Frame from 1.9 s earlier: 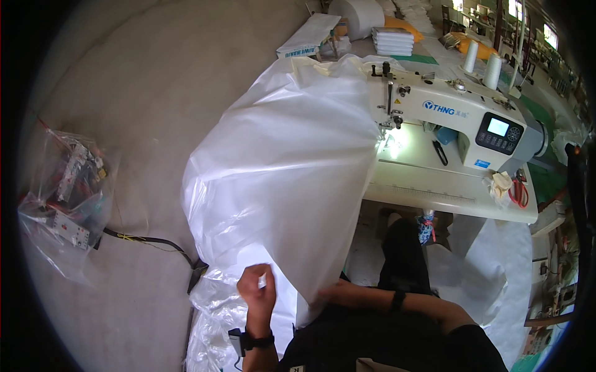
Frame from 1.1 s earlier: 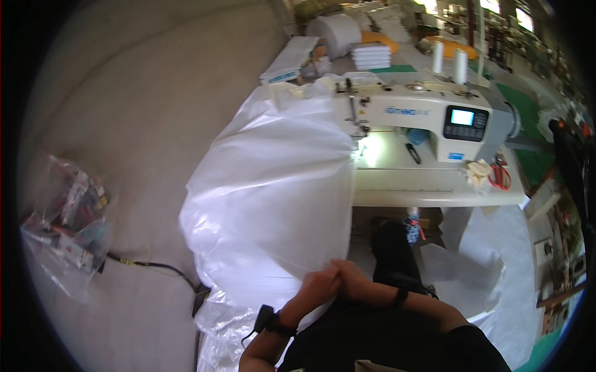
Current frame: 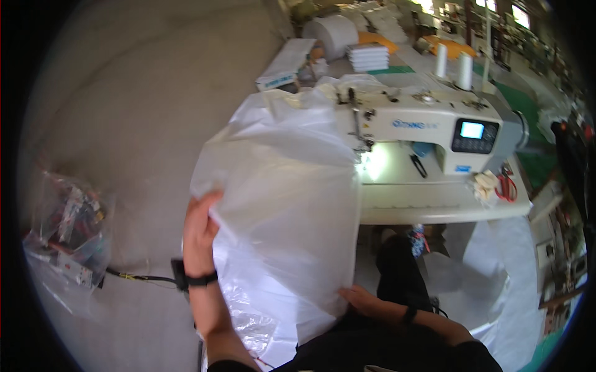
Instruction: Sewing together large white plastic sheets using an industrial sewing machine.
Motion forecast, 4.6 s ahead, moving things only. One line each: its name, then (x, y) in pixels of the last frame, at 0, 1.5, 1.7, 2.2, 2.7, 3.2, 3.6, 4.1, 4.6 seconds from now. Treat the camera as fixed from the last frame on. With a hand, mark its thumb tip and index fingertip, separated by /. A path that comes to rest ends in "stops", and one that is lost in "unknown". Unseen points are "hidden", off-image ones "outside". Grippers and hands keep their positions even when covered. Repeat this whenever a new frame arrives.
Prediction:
large white plastic sheet: (284, 200) (279, 206) (279, 209) (286, 210) (281, 197) (283, 186) (284, 184) (288, 182) (288, 174)
left hand: (218, 197)/(223, 189) (316, 297)/(313, 300) (321, 305)/(316, 305) (352, 316)/(345, 319) (346, 296)/(344, 298) (354, 262)/(351, 263) (344, 248)/(344, 243) (280, 220)/(271, 200) (284, 185)/(282, 167)
right hand: (342, 290)/(338, 298) (322, 330)/(317, 331) (309, 320)/(306, 321) (363, 198)/(370, 197) (359, 219)/(367, 200) (358, 221)/(365, 199) (357, 224)/(366, 201) (359, 220)/(365, 200) (358, 192)/(363, 177)

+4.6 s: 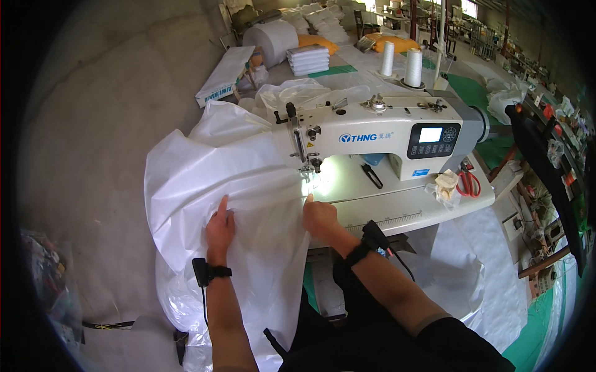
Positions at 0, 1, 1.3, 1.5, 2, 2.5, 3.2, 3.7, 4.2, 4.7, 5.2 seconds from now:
left hand: (231, 215)/(225, 196) (292, 190)/(294, 187) (299, 185)/(296, 187) (298, 190)/(298, 197) (304, 190)/(297, 187) (304, 189)/(298, 191) (306, 186)/(301, 191) (293, 186)/(292, 190) (298, 205)/(293, 206) (308, 202)/(307, 192) (312, 205)/(307, 192)
right hand: (310, 212)/(313, 195) (315, 203)/(318, 197) (315, 203)/(318, 197) (314, 203)/(317, 196) (315, 204)/(317, 197) (317, 204)/(319, 197) (315, 205)/(317, 201) (319, 195)/(325, 191) (317, 203)/(318, 201) (461, 120)/(464, 114) (484, 142)/(486, 141)

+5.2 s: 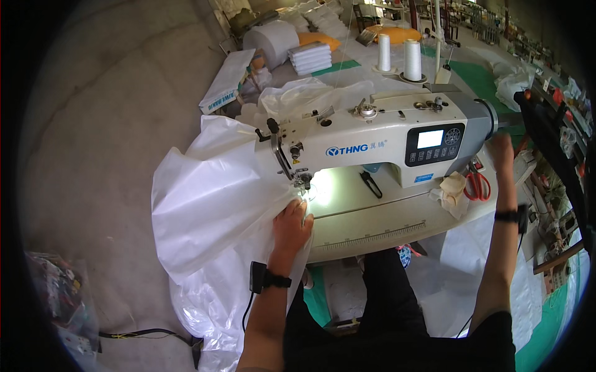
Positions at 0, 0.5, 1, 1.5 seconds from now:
large white plastic sheet: (226, 214) (223, 218) (221, 218) (218, 229)
left hand: (310, 217)/(304, 205) (303, 236)/(300, 222) (288, 240)/(289, 228) (283, 281)/(286, 274)
right hand: (493, 137)/(496, 136) (454, 196)/(452, 188) (311, 212)/(304, 205) (302, 223)/(304, 220)

